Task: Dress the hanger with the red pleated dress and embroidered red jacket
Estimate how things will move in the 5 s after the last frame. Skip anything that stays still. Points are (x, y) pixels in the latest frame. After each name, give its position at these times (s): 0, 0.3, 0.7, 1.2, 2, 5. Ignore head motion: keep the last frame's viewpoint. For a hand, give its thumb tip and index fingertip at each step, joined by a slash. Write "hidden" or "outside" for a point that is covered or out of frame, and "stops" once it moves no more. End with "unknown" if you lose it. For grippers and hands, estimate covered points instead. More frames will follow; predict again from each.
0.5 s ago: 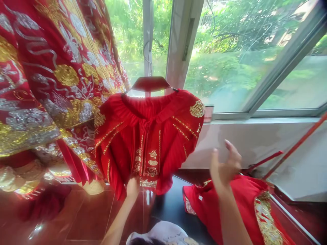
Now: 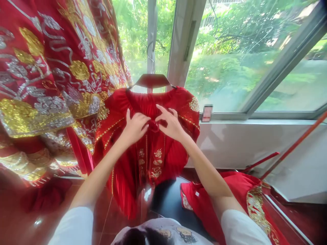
red pleated top with gold embroidery and neck ties: (148, 143) (148, 144) (150, 144) (148, 138) (155, 142) hidden
left hand: (147, 124)/(151, 119) (142, 133)/(142, 139) (147, 135)/(145, 137) (138, 134)/(136, 138) (90, 96)/(92, 96) unknown
right hand: (158, 122)/(154, 105) (186, 185)/(162, 158) (152, 141)/(150, 143) (147, 157)/(155, 166) (222, 92)/(212, 92) unknown

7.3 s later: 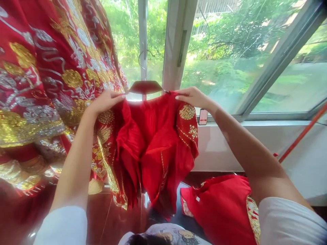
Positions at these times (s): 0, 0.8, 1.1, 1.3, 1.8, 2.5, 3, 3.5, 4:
red pleated top with gold embroidery and neck ties: (149, 146) (156, 144) (153, 144) (149, 144) (149, 144) (146, 148) (148, 144) stops
right hand: (175, 98)/(171, 97) (176, 95)/(172, 91) (173, 93)/(169, 93) (180, 127)/(177, 125) (181, 102)/(184, 93) (167, 101)/(164, 100) (180, 96)/(185, 108) (178, 140)/(178, 144) (144, 163)/(144, 166)

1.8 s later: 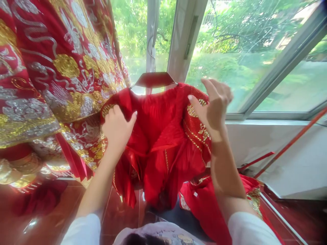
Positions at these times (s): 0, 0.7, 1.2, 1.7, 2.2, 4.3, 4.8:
red pleated top with gold embroidery and neck ties: (155, 143) (152, 149) (153, 144) (151, 144) (149, 141) (151, 137) (152, 136)
left hand: (132, 114)/(122, 113) (141, 91)/(137, 102) (116, 91)/(111, 101) (100, 88)/(109, 97) (136, 173)/(137, 171) (148, 168)/(149, 171) (149, 143)/(147, 143)
right hand: (193, 98)/(197, 88) (176, 97)/(171, 95) (190, 91)/(194, 105) (186, 140)/(186, 144) (146, 162)/(146, 166) (146, 146)/(143, 154) (152, 144)/(151, 145)

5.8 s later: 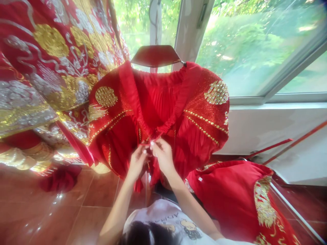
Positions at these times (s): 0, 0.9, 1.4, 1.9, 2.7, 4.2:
red pleated top with gold embroidery and neck ties: (156, 125) (157, 123) (157, 123) (156, 122) (157, 122) (155, 137)
left hand: (146, 150)/(147, 145) (148, 137)/(144, 131) (146, 142)/(143, 137) (136, 144)/(137, 147) (62, 191)/(111, 168) (138, 111)/(140, 102)
right hand: (151, 143)/(151, 145) (149, 146)/(151, 149) (150, 146)/(151, 148) (150, 146)/(152, 148) (153, 145)/(157, 149) (184, 103)/(174, 100)

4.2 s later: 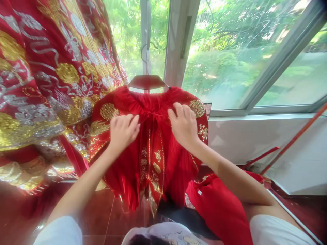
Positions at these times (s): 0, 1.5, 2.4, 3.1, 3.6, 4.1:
left hand: (136, 124)/(137, 116) (138, 97)/(138, 101) (139, 100)/(138, 106) (134, 97)/(132, 102) (150, 109)/(145, 112) (144, 112)/(143, 115)
right hand: (173, 117)/(166, 114) (151, 100)/(149, 79) (160, 108)/(156, 98) (166, 119)/(158, 108) (150, 107)/(148, 79) (149, 110)/(145, 88)

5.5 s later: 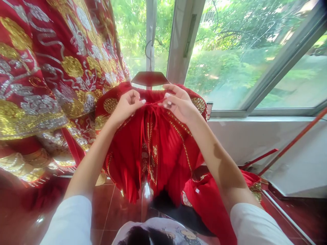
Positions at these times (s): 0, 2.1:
left hand: (146, 101)/(137, 102) (117, 87)/(119, 97)
right hand: (160, 95)/(159, 87) (199, 87)/(190, 96)

